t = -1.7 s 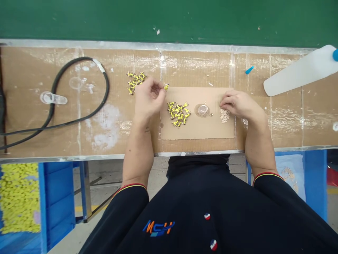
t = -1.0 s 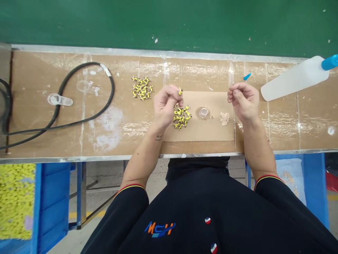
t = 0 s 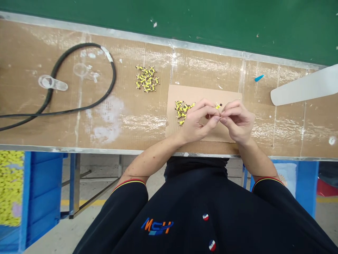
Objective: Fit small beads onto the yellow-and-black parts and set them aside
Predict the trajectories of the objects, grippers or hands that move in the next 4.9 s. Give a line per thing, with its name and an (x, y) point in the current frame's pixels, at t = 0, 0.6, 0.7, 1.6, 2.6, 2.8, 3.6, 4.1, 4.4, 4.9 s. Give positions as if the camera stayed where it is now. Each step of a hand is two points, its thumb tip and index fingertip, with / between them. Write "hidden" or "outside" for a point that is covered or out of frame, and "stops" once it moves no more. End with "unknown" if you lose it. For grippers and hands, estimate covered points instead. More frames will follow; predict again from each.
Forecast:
small yellow-and-black figure part: (218, 107) (209, 96) (201, 88) (199, 92) (218, 115) stops
left hand: (220, 119)/(220, 119) (209, 106)/(212, 109) (202, 97)/(207, 100) (202, 96)/(201, 81) (220, 116)/(216, 112) (220, 117)/(217, 113) (220, 118)/(219, 113) (216, 117)/(220, 112) (215, 121)/(217, 107) (215, 118)/(215, 114)
right hand: (219, 120)/(219, 118) (219, 115)/(217, 116) (219, 113)/(217, 115) (216, 112)/(215, 114) (221, 115)/(222, 116) (220, 117)/(220, 118) (217, 114)/(219, 118) (214, 116)/(217, 117) (213, 118)/(216, 118) (220, 121)/(219, 115)

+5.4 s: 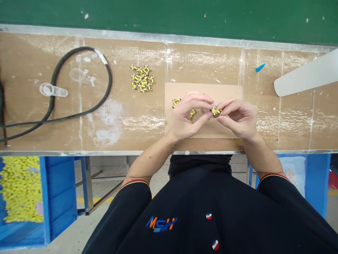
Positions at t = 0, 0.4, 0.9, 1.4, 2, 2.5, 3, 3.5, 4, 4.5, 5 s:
small yellow-and-black figure part: (216, 111) (212, 113) (151, 73) hidden hidden hidden hidden hidden hidden hidden hidden
left hand: (214, 118)/(211, 111) (209, 114)/(209, 113) (149, 80)/(151, 79) (158, 91)/(162, 86) (180, 100)/(185, 102) (183, 106)/(187, 105) (184, 101)/(186, 103) stops
right hand: (215, 120)/(219, 119) (211, 121)/(215, 122) (220, 111)/(222, 105) (233, 103)/(233, 103) (230, 108)/(229, 113) (229, 112)/(230, 116) (228, 113)/(229, 111) (236, 134)/(234, 135) (235, 125)/(229, 122) (236, 128)/(227, 123) (236, 128)/(227, 124)

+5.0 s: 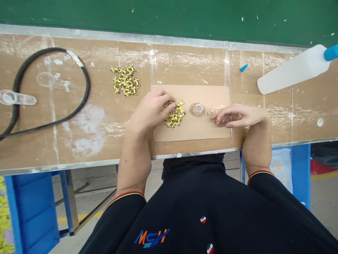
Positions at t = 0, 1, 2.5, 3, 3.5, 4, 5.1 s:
left hand: (173, 105)/(174, 105) (174, 105)/(175, 105) (174, 104)/(174, 105) (174, 105)/(175, 105) (174, 104)/(174, 104) (173, 105)/(174, 104) (151, 79)/(159, 86)
right hand: (226, 127)/(217, 123) (226, 120)/(222, 118) (229, 97)/(234, 110) (234, 87)/(236, 103) (228, 90)/(233, 104) (227, 92)/(233, 106) (231, 85)/(229, 91)

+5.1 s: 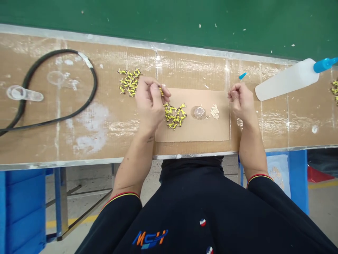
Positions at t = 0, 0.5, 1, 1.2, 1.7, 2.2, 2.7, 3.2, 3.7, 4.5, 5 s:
small yellow-and-black figure part: (162, 92) (202, 111) hidden hidden hidden (178, 95) (183, 97) (194, 107) (204, 116) stops
tiny beige bead: (229, 95) (209, 113) (205, 118) (204, 118) (205, 117) (205, 112) (204, 112) (216, 108) (208, 115) hidden hidden
left hand: (157, 82)/(164, 88) (204, 114)/(199, 114) (205, 117)/(203, 121) (206, 116)/(201, 121) (206, 115)/(203, 119) (179, 94)/(185, 88) (188, 99)/(187, 95) (196, 107)/(193, 102) (206, 118)/(201, 114) (207, 120)/(203, 116) (206, 118)/(204, 114)
right hand: (231, 91)/(229, 96) (209, 115)/(213, 108) (204, 121)/(207, 115) (203, 120)/(204, 119) (206, 116)/(206, 118) (206, 111)/(206, 114) (204, 112)/(205, 115) (214, 109)/(216, 112) (208, 116)/(208, 118) stops

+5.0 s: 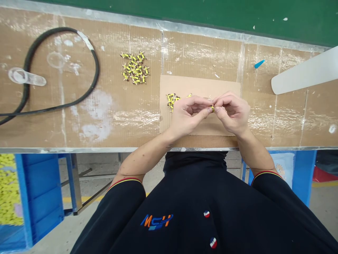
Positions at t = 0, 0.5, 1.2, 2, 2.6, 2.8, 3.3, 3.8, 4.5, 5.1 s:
small yellow-and-black figure part: (213, 109) (211, 110) (210, 109) (211, 111) (211, 111) (212, 112) (193, 93) stops
tiny beige bead: hidden hidden hidden hidden hidden hidden (224, 94) (213, 99) (212, 101) (220, 96)
left hand: (215, 111)/(214, 107) (214, 114)/(212, 99) (211, 114)/(212, 94) (215, 113)/(207, 92) (214, 113)/(208, 95) (214, 114)/(209, 96) (196, 93)/(183, 77) (196, 94)/(185, 80) (194, 94)/(184, 81) (195, 94)/(184, 83)
right hand: (215, 108)/(215, 111) (212, 108)/(214, 112) (209, 109)/(211, 112) (212, 110)/(213, 114) (212, 110)/(213, 115) (213, 111)/(215, 116) (226, 96)/(225, 101) (214, 97)/(213, 100) (214, 99)/(212, 102) (227, 96)/(221, 98)

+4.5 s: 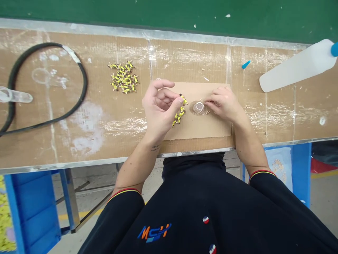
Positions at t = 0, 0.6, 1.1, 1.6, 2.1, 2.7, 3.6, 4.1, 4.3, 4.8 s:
small yellow-and-black figure part: (183, 99) (182, 99) (182, 99) (182, 99) (185, 101) (187, 103) (189, 101) (189, 101) (189, 101) (202, 112)
tiny beige bead: (204, 103) (212, 98) (213, 98) (215, 98) (216, 99) (217, 99) (202, 108) (202, 107) (203, 107) (206, 111)
left hand: (183, 100)/(172, 87) (184, 99)/(173, 89) (184, 100)/(173, 89) (184, 100)/(174, 89) (185, 100)/(177, 90) (188, 101)/(180, 92) (191, 100)/(182, 92) (191, 98)/(182, 91) (192, 99)/(182, 91) (204, 115)/(197, 104)
right hand: (206, 102)/(205, 105) (218, 97)/(213, 99) (220, 99)/(217, 102) (221, 100)/(220, 101) (220, 100)/(216, 103) (218, 102)/(219, 102) (202, 109)/(202, 111) (203, 109)/(202, 110) (203, 108)/(204, 109) (205, 112)/(206, 111)

